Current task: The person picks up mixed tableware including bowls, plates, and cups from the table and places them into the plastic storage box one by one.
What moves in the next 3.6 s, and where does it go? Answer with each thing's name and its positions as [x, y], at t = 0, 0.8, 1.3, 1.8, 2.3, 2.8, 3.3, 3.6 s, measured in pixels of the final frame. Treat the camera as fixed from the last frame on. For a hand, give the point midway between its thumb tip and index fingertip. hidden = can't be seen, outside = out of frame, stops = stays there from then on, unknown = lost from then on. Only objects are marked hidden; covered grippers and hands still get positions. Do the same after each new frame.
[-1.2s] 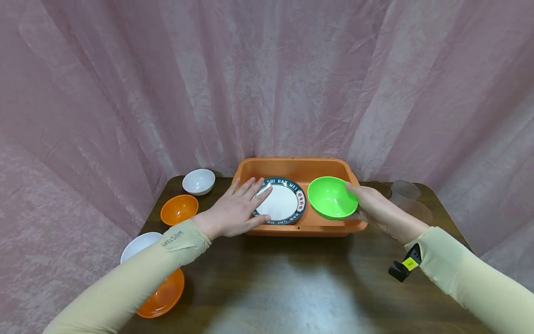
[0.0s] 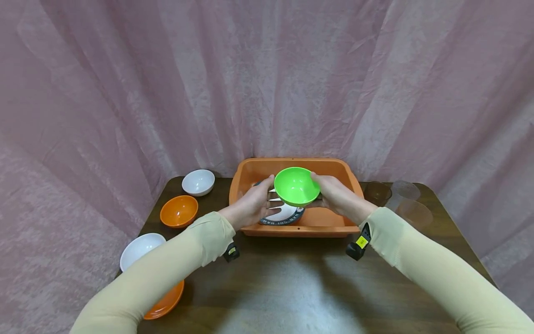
green plastic bowl: [297, 186] [294, 186] [283, 182] [277, 181] [278, 185] [277, 189] [280, 191] [280, 194]
left hand: [277, 180] [277, 177] [267, 175] [262, 174] [263, 178] [266, 180] [271, 182] [269, 183]
right hand: [302, 176] [300, 177] [305, 178] [300, 202] [304, 210] [304, 215] [307, 219] [310, 220]

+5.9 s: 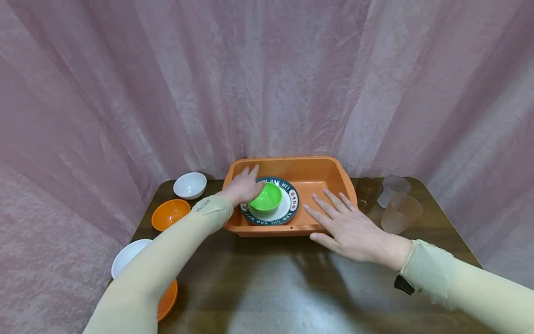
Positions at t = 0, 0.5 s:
left hand: [259, 173] [263, 193]

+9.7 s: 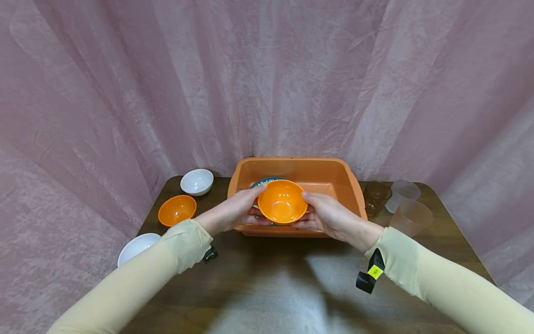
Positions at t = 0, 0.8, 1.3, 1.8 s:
left hand: [268, 189] [251, 202] [249, 224] unknown

